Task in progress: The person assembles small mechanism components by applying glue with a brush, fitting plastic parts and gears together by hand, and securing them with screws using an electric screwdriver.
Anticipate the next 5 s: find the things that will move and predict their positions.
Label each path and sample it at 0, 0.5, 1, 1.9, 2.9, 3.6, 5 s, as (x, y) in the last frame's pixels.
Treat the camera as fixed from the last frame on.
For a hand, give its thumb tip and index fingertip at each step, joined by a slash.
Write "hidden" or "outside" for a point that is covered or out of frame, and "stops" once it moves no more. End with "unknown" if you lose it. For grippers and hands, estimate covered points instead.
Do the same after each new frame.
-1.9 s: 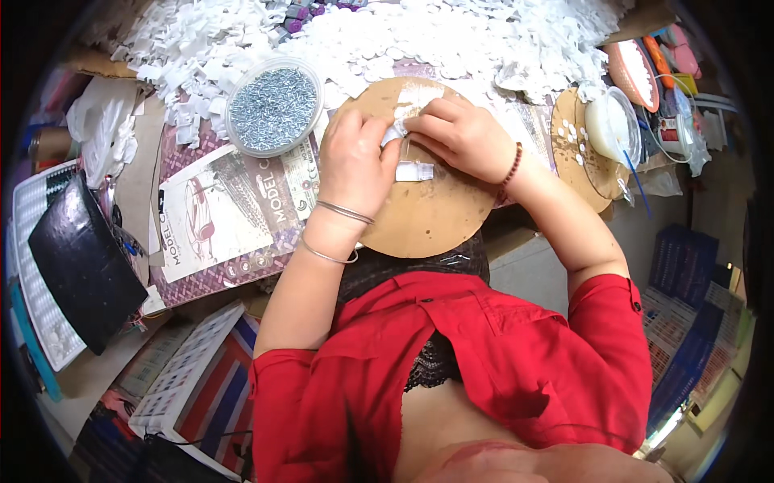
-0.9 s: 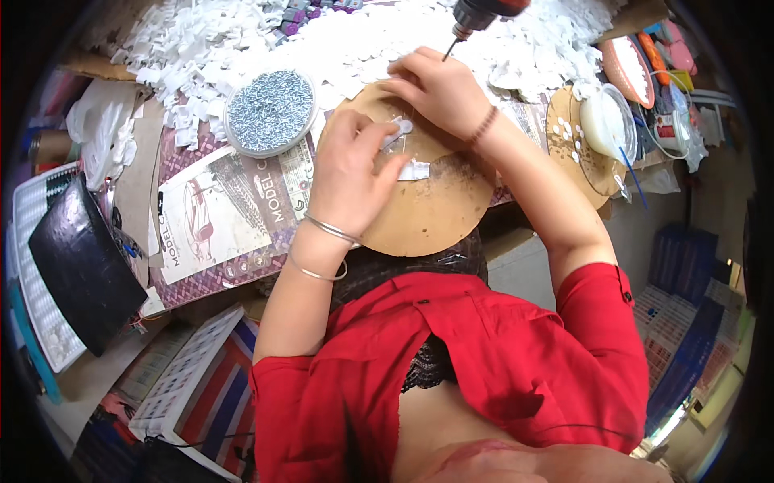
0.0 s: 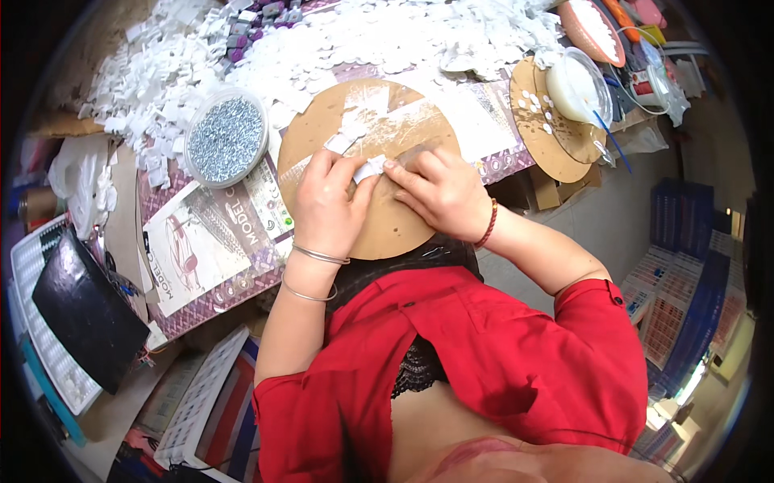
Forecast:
white plastic gearbox housing: (343, 140) (343, 140) (343, 140) (343, 140) (343, 140) (371, 138) (351, 142)
white plastic gearbox housing: (369, 169) (385, 169) (385, 169) (385, 169) (389, 170) (384, 179) (384, 179)
small clear plastic gear container: (466, 56) (392, 109) (424, 80) (469, 44) hidden hidden hidden
left hand: (371, 180)/(362, 165) (377, 132)/(387, 106) (365, 146)/(361, 144) (321, 170)/(309, 137) (381, 184)/(372, 180) (364, 152)/(356, 147) (377, 183)/(368, 160)
right hand: (405, 188)/(397, 164) (423, 114)/(420, 105) (411, 168)/(391, 120) (457, 68)/(459, 50) (378, 58)/(382, 51) (417, 77)/(418, 73) (418, 131)/(410, 120)

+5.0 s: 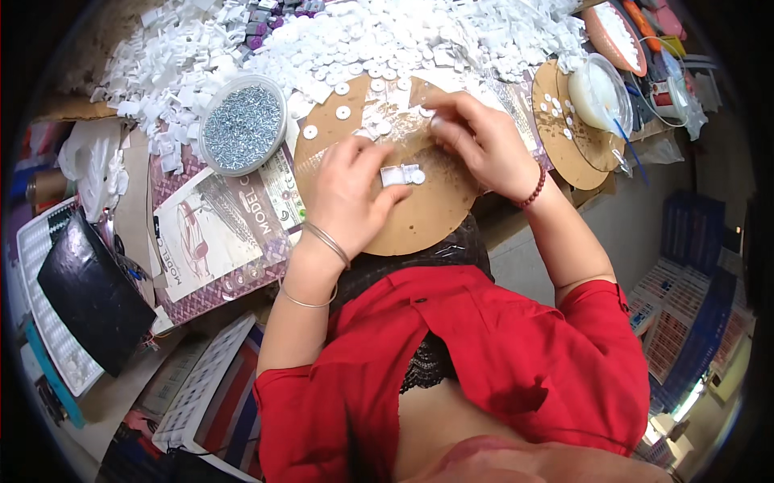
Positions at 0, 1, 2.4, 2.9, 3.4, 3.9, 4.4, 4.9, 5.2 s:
left hand: (393, 177)/(386, 154) (552, 385)/(585, 366) (304, 114)/(300, 111) (324, 135)/(335, 115) (362, 164)/(362, 135) (356, 159)/(362, 132) (401, 186)/(392, 167) (400, 183)/(391, 162) (360, 148)/(357, 133)
right hand: (437, 127)/(429, 115) (385, 125)/(389, 113) (334, 82)/(328, 74) (327, 77)/(327, 74) (382, 126)/(382, 116) (381, 117)/(376, 110) (419, 171)/(406, 157) (410, 160)/(408, 151) (377, 126)/(373, 117)

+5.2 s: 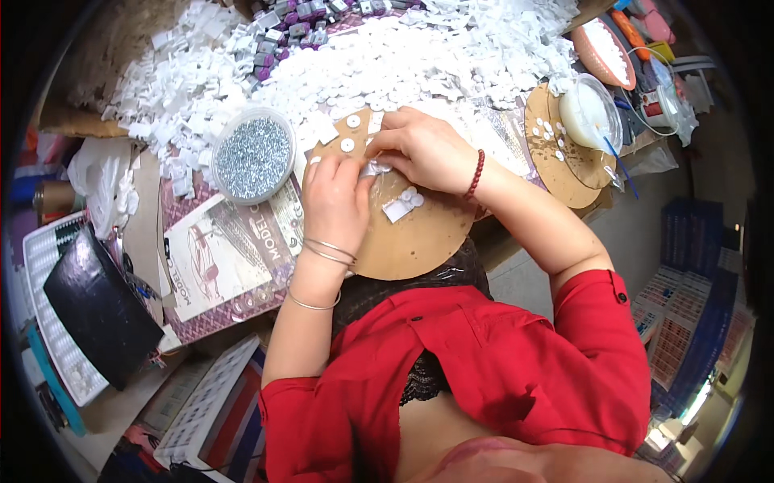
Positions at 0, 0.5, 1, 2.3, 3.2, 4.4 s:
left hand: (366, 180)/(363, 166) (374, 181)/(368, 166) (380, 166)/(361, 135) (358, 182)/(364, 170) (389, 221)/(387, 212) (301, 248)/(290, 250)
right hand: (381, 159)/(378, 150) (373, 12)/(382, 8) (384, 110)/(386, 94) (413, 214)/(405, 193) (467, 214)/(462, 194) (408, 209)/(400, 186)

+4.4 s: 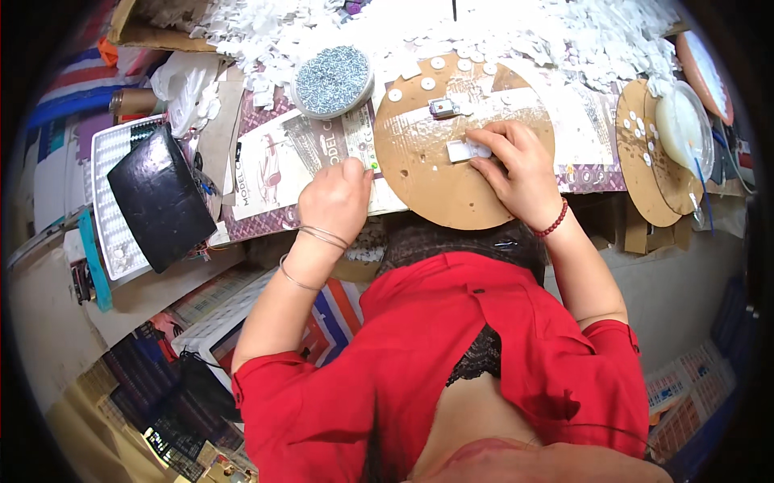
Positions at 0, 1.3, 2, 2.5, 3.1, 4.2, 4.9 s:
blue glue brush: (704, 191) (704, 191) (704, 191) (716, 245) (572, 120) (702, 191) (700, 184)
small silver and purple motor: (441, 109) (441, 109) (441, 109) (442, 110) (456, 113) (453, 117) (445, 118)
left hand: (366, 175)/(354, 173) (449, 165)/(463, 154) (435, 166)/(444, 159) (425, 120)/(426, 114) (445, 128)/(440, 122) (446, 128)/(449, 110) (459, 129)/(451, 103)
right hand: (479, 161)/(474, 135) (472, 159)/(465, 141) (627, 174)/(648, 170) (717, 253)/(719, 245) (599, 129)/(592, 117) (702, 195)/(715, 197) (483, 126)/(482, 105)

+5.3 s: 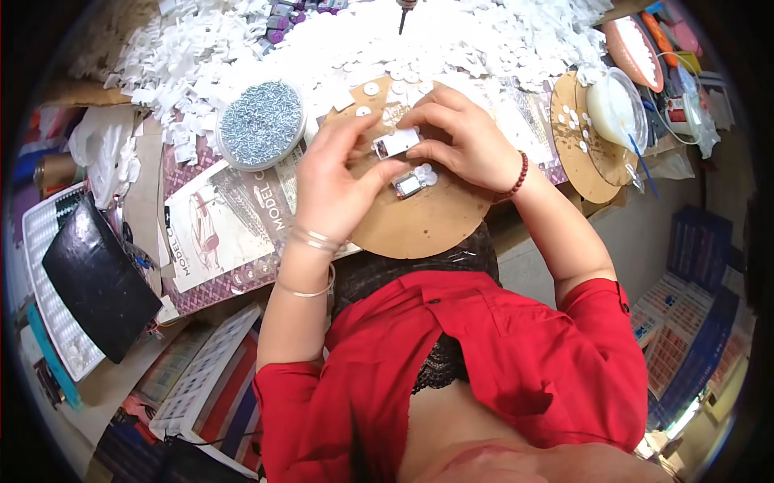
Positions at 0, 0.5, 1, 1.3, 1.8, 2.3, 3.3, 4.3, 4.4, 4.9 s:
white plastic gearbox housing: (395, 144) (407, 140) (406, 138) (403, 137) (403, 128) (398, 133) stops
small silver and purple motor: (382, 149) (393, 146) (397, 143) hidden hidden hidden (384, 138) stops
white plastic gearbox cover: (402, 140) (411, 138) (409, 136) (406, 133) (407, 125) (405, 126) stops
left hand: (400, 168)/(380, 127) (401, 152)/(396, 130) (408, 152)/(401, 131) (402, 151)/(397, 130) (389, 136)/(394, 107) (400, 92)/(422, 47) (411, 192)/(412, 173) (397, 188)/(397, 167) (310, 149)/(305, 132) (298, 138)/(297, 133)
right hand: (415, 154)/(410, 128) (423, 144)/(415, 125) (427, 140)/(415, 124) (415, 135)/(417, 119) (499, 22)/(501, 21) (424, 80)/(420, 68) (430, 177)/(437, 157) (419, 162)/(428, 149) (381, 134)/(388, 128) (332, 99)/(338, 89)

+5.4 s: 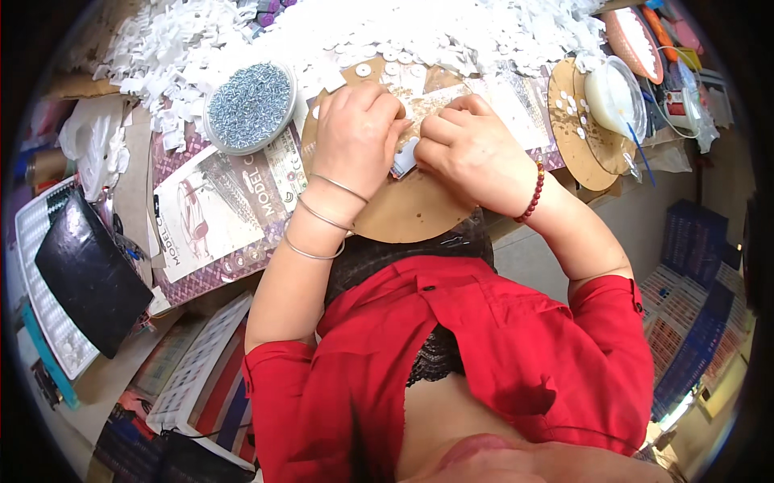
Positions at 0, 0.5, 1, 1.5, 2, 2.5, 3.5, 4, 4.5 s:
white plastic gearbox housing: (405, 158) (407, 158) (407, 150) (404, 151) (405, 143) (403, 139) (404, 137) (414, 131) (418, 131)
orange electric screwdriver: hidden hidden hidden hidden hidden hidden (587, 106) (611, 111) (622, 115)
white plastic gearbox cover: (409, 153) (412, 153) (408, 146) (410, 147) (407, 139) (408, 136) (407, 134) (416, 128) (419, 128)
left hand: (403, 120)/(395, 117) (404, 118)/(397, 113) (406, 175)/(405, 166) (386, 159)/(376, 141) (398, 163)/(394, 137) (408, 163)/(388, 98) (402, 155)/(390, 117) (419, 157)/(407, 155) (425, 160)/(409, 156)
right hand: (437, 159)/(431, 154) (444, 133)/(448, 129) (421, 160)/(422, 153) (425, 155)/(426, 149) (423, 146)/(423, 140) unknown

